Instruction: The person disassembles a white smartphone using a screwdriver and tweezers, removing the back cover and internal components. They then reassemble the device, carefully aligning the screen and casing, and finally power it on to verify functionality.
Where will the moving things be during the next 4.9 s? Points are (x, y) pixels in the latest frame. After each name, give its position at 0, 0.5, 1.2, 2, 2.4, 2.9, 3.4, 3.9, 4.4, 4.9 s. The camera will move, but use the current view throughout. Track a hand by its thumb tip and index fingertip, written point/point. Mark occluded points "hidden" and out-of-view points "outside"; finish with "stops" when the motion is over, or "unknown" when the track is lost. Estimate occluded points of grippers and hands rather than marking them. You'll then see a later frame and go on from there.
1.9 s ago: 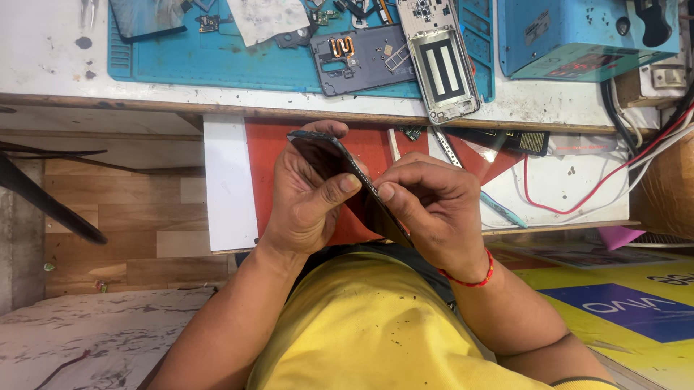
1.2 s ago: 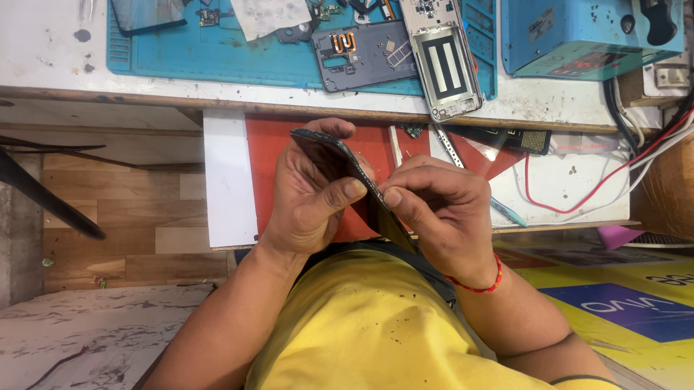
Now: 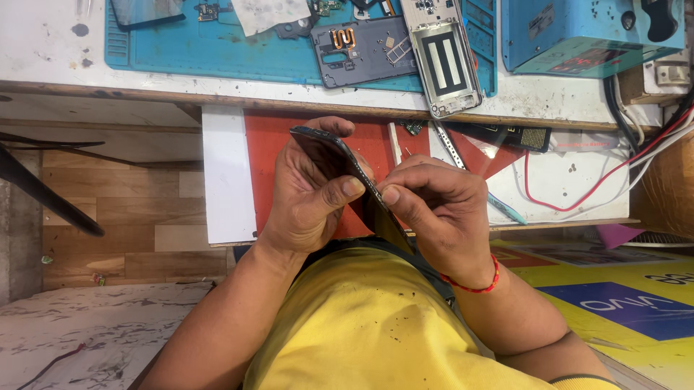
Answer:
black Oppo smartphone: (352, 180) (350, 180) (350, 180) (339, 177) (332, 177) (336, 177) (344, 175) (354, 134) (376, 159) (380, 159)
left hand: (357, 183)/(347, 126) (355, 181)/(346, 126) (359, 184)/(345, 129) (340, 161)/(330, 123) (334, 161)/(325, 122) (338, 162)/(329, 123) (347, 161)/(336, 122) (338, 124)/(331, 88) (372, 171)/(357, 127) (368, 167)/(360, 138)
right hand: (389, 193)/(382, 192) (385, 192)/(379, 191) (387, 194)/(383, 195) (356, 166)/(355, 169) (350, 167)/(349, 167) (353, 167)/(353, 167) (364, 167)/(362, 168) (371, 171)/(354, 157) (401, 189)/(373, 159) (399, 186)/(371, 160)

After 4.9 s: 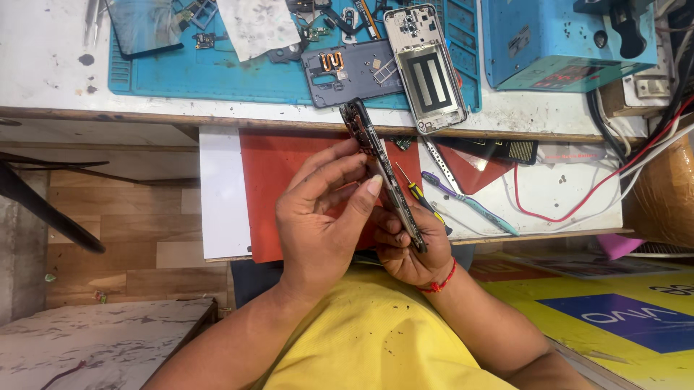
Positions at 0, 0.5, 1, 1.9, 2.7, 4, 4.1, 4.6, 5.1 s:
black Oppo smartphone: (384, 175) (389, 181) (363, 195) (347, 198) (345, 200) (344, 195) stops
left hand: (372, 185)/(364, 156) (393, 208)/(381, 174) (344, 202)/(359, 184) (359, 205)/(331, 167) (358, 202)/(330, 171) (364, 198)/(339, 174) stops
right hand: (404, 201)/(376, 176) (398, 208)/(376, 174) (386, 215)/(420, 156) (393, 213)/(382, 210) (383, 216)/(374, 213) (380, 207)/(378, 205) stops

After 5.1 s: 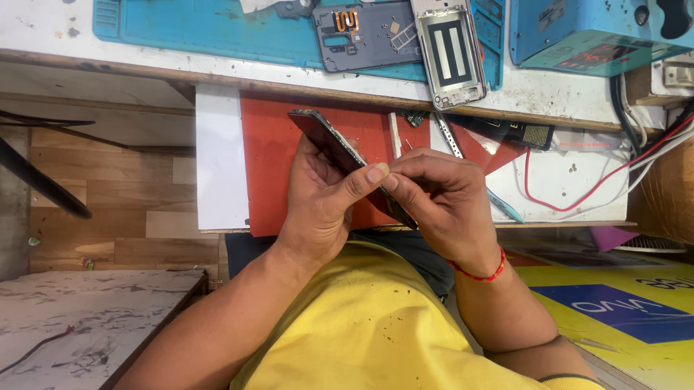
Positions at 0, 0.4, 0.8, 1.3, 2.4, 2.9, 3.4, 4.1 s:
black Oppo smartphone: (354, 166) (355, 168) (354, 167) (354, 166) (355, 166) (344, 153) (408, 175) (358, 95)
left hand: (374, 170)/(348, 142) (377, 171)/(349, 143) (377, 172)/(351, 143) (377, 170)/(350, 144) (376, 170)/(351, 144) (332, 139)/(331, 129) (366, 194)/(389, 183) (344, 140)/(359, 115)
right hand: (388, 182)/(383, 180) (391, 183)/(385, 182) (389, 184)/(385, 182) (388, 184)/(383, 180) (389, 182)/(385, 182) (378, 200)/(384, 161) (437, 142)/(456, 69) (407, 152)/(407, 143)

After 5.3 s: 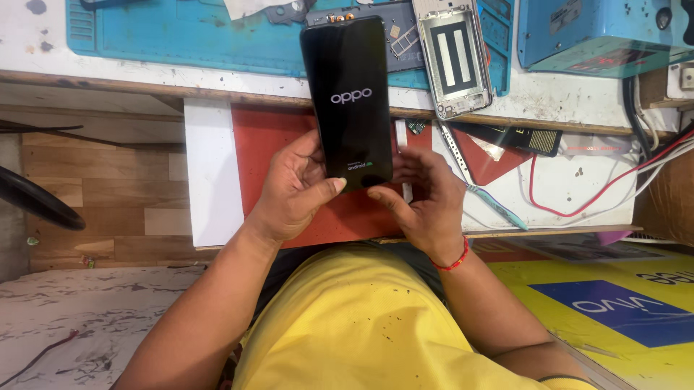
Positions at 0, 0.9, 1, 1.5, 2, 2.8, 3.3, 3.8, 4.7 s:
black Oppo smartphone: (349, 105) (351, 126) (360, 125) (343, 140) (307, 159) (319, 166) (308, 164) (313, 162) (306, 175)
yellow and black screwdriver: (445, 209) (445, 209) (445, 209) (445, 209) (442, 174) (471, 179) stops
purple and teal toothbrush: (485, 196) (485, 196) (485, 196) (485, 196) (485, 196) (503, 189) (490, 189) stops
flat white stick: (402, 152) (402, 152) (402, 152) (402, 152) (402, 152) (450, 163) (443, 164) stops
left hand: (342, 181)/(352, 131) (335, 223)/(317, 161) (316, 273)/(312, 233) (286, 267)/(280, 237) (290, 170)/(294, 151) (304, 177)/(307, 164) (297, 182)/(306, 157) (290, 180)/(314, 163) (269, 182)/(294, 167)
right hand: (366, 184)/(389, 144) (356, 177)/(370, 133) (362, 176)/(375, 133) (355, 189)/(355, 145) (387, 202)/(411, 171) (446, 175)/(459, 166) (296, 230)/(321, 141) (314, 216)/(332, 146) (304, 233)/(341, 140)

